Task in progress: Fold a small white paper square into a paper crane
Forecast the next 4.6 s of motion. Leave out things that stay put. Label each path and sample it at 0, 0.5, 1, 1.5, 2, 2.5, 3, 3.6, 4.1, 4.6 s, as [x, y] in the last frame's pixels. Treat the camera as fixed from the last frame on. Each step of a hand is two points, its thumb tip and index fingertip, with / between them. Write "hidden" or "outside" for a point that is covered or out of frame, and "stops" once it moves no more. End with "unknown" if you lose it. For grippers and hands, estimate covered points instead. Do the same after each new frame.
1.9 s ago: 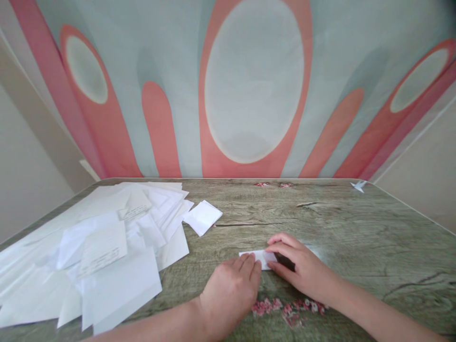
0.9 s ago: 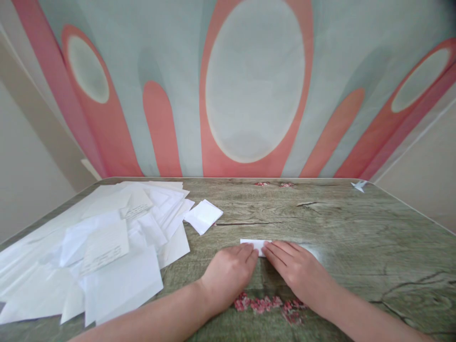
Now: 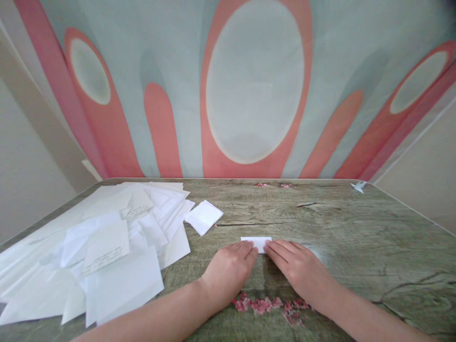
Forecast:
left hand: [251, 261]/[258, 253] [251, 261]/[258, 254] [250, 263]/[259, 253] [251, 267]/[258, 252] [252, 270]/[261, 252] [243, 264]/[246, 259] [243, 266]/[244, 262] [244, 267]/[244, 267] [252, 256]/[252, 241] [253, 258]/[252, 246]
right hand: [278, 258]/[265, 251] [276, 258]/[263, 250] [275, 260]/[263, 251] [284, 266]/[271, 251] [278, 263]/[266, 252] [280, 264]/[265, 252] [287, 260]/[275, 257] [267, 250]/[264, 238] [270, 254]/[272, 248] [272, 251]/[274, 254]

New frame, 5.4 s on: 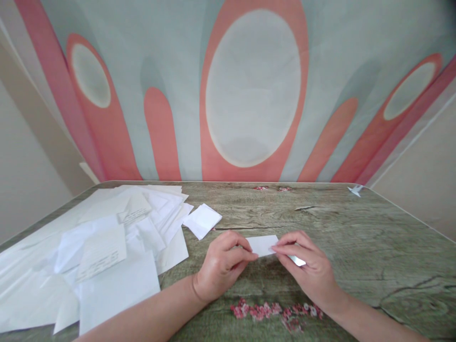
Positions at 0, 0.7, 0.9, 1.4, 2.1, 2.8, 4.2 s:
left hand: [250, 256]/[257, 259] [259, 266]/[258, 233] [256, 248]/[260, 238] [258, 249]/[253, 237] [259, 267]/[263, 239] [257, 263]/[260, 234] [254, 265]/[262, 234]
right hand: [281, 252]/[271, 251] [286, 256]/[274, 253] [285, 257]/[273, 254] [268, 247]/[262, 248] [266, 251]/[269, 262] [265, 253]/[269, 264] [268, 249]/[267, 259]

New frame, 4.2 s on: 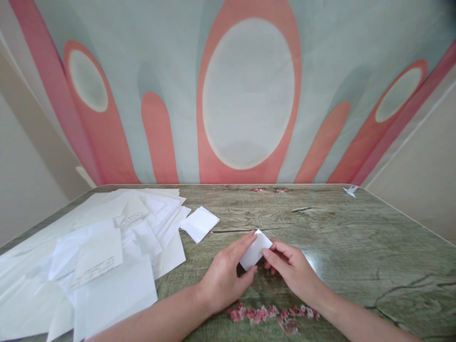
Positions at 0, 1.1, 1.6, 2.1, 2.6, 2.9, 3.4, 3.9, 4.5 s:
small folded white paper: [254, 250] [263, 261] [261, 259] [263, 251] [262, 251] [263, 252] [264, 256] [266, 263] [271, 272]
left hand: [252, 268]/[259, 236] [245, 270]/[265, 244] [246, 264]/[253, 230] [249, 243]/[242, 244] [252, 247]/[244, 246] [253, 249]/[246, 251] [255, 253]/[245, 255] [257, 259]/[248, 258] [257, 268]/[254, 254]
right hand: [265, 251]/[264, 261] [263, 254]/[254, 251] [263, 252]/[256, 250] [267, 245]/[260, 245] [266, 246]/[259, 246] [268, 243]/[262, 255] [267, 244]/[266, 262] [261, 256]/[256, 255] [261, 266]/[265, 272]

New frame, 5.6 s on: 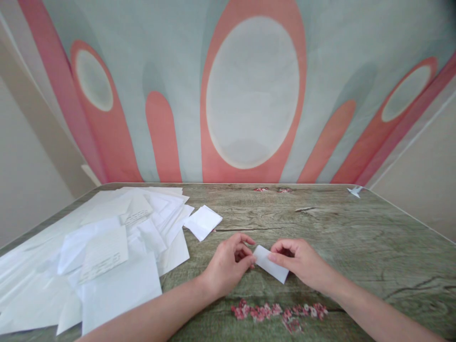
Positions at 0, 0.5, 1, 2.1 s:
small folded white paper: [271, 264] [270, 260] [263, 248] [269, 256]
left hand: [255, 259]/[253, 247] [254, 256]/[252, 245] [249, 245]/[245, 237] [255, 257]/[256, 245]
right hand: [269, 256]/[273, 264] [269, 253]/[283, 264] [275, 244]/[280, 254] [265, 254]/[275, 276]

